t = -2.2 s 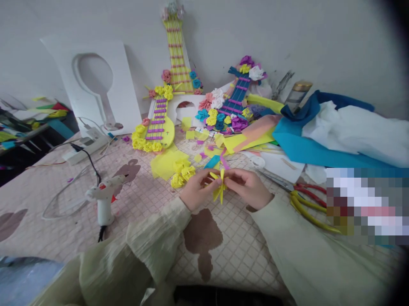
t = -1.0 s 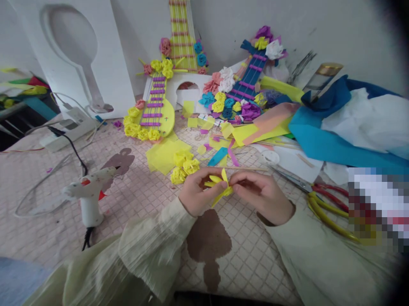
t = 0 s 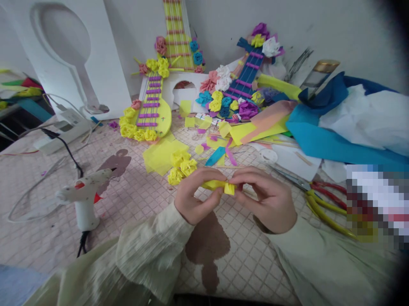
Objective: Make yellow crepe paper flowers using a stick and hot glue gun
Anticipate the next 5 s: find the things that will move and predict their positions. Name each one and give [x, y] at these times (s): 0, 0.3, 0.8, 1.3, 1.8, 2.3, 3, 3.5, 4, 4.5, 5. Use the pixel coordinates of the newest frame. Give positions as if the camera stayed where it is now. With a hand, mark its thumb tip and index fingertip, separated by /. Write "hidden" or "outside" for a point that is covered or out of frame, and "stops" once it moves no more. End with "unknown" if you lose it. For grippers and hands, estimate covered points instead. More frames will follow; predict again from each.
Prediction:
yellow crepe paper flower with open petals: [220, 186] [220, 185] [220, 184] [224, 186] [221, 185] [221, 186] [218, 184] [217, 183] [216, 183] [212, 177] [215, 182]
left hand: [221, 192]/[228, 181] [221, 190]/[225, 178] [224, 191]/[228, 178] [228, 191]/[230, 182] [225, 188]/[226, 180] [229, 188]/[226, 186] [227, 187]/[224, 187] [225, 185]/[222, 184] [227, 186]/[223, 185] [218, 174]/[216, 177] [220, 182]/[222, 180]
right hand: [234, 192]/[232, 187] [235, 187]/[232, 183] [235, 192]/[234, 186] [232, 190]/[232, 195] [227, 187]/[229, 190] [229, 188]/[229, 189] [229, 183]/[232, 189] [229, 181]/[229, 187] [229, 186]/[232, 190] [240, 187]/[241, 189] [235, 182]/[234, 185]

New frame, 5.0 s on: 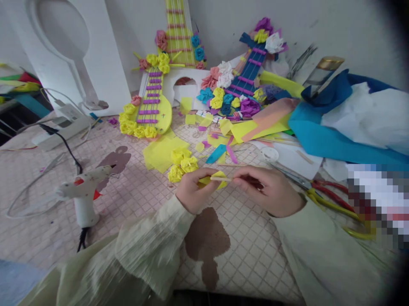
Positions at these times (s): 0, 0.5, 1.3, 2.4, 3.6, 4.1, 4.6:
left hand: [221, 180]/[222, 178] [224, 180]/[224, 179] [225, 181]/[224, 180] [225, 185]/[225, 177] [228, 186]/[226, 186] stops
right hand: [236, 180]/[234, 183] [238, 180]/[224, 179] [240, 181]/[225, 181] [231, 183]/[230, 182] [234, 181]/[236, 182] [235, 180]/[233, 183] [233, 185]/[234, 187]

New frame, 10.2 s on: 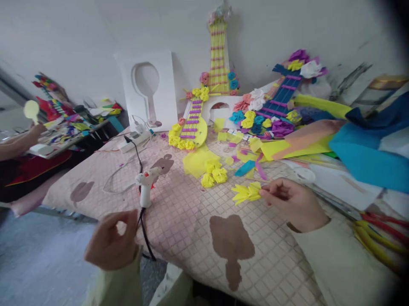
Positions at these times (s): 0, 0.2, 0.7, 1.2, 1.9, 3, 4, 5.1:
white hot glue gun: [147, 183] [146, 183] [178, 227] [233, 245] [235, 245] [235, 246] [239, 249] [236, 246]
thin wooden stick: [268, 193] [267, 195] [266, 198] stops
left hand: [138, 214]/[130, 215] [146, 195]/[141, 191] [188, 226]/[188, 219] [226, 246]/[225, 236] [230, 247]/[226, 238] [233, 249]/[226, 239] [222, 240]/[225, 242] [224, 240]/[225, 240]
right hand: [260, 192]/[274, 196] [259, 194]/[274, 198] [257, 197]/[270, 201] stops

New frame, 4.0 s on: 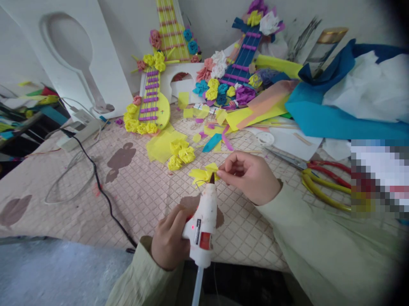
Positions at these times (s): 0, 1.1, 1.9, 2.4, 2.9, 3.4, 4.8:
white hot glue gun: [203, 225] [200, 223] [126, 194] [96, 183] stops
thin wooden stick: [225, 172] [226, 171] [229, 170] [228, 170] [233, 166] [227, 169] [226, 177]
right hand: [218, 174]/[230, 173] [219, 172]/[231, 172] [219, 172]/[230, 171] [219, 172]/[232, 171] [223, 168]/[238, 167] [219, 172]/[232, 170] [216, 180]/[231, 177]

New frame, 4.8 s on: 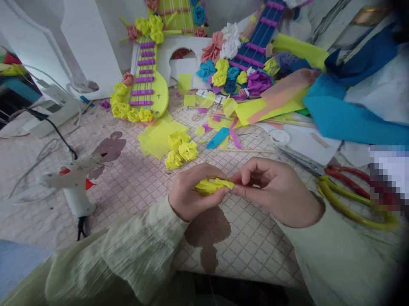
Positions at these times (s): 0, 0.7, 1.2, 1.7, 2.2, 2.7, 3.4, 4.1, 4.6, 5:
yellow crepe paper flower with open petals: [214, 185] [214, 182] [210, 174] [206, 172] [189, 160] [213, 183] [220, 183] [224, 184] [211, 169] [214, 175]
thin wooden stick: [242, 185] [241, 182] [241, 175] [240, 176] [232, 166] [241, 172] [244, 172] [244, 168] [242, 163] [233, 170]
left hand: [230, 189]/[229, 181] [228, 188]/[226, 178] [224, 181]/[217, 170] [222, 177]/[215, 168] [202, 157]/[197, 158] [232, 189]/[227, 176] [233, 193]/[228, 177] [236, 196]/[229, 179] [227, 177]/[221, 164] [227, 181]/[227, 172]
right hand: [229, 188]/[248, 186] [230, 185]/[246, 185] [231, 177]/[232, 179] [228, 177]/[230, 181] [237, 168]/[237, 171] [231, 181]/[230, 181] [232, 180]/[233, 170] [233, 177]/[238, 179] [244, 166]/[238, 169] [235, 170]/[232, 175]

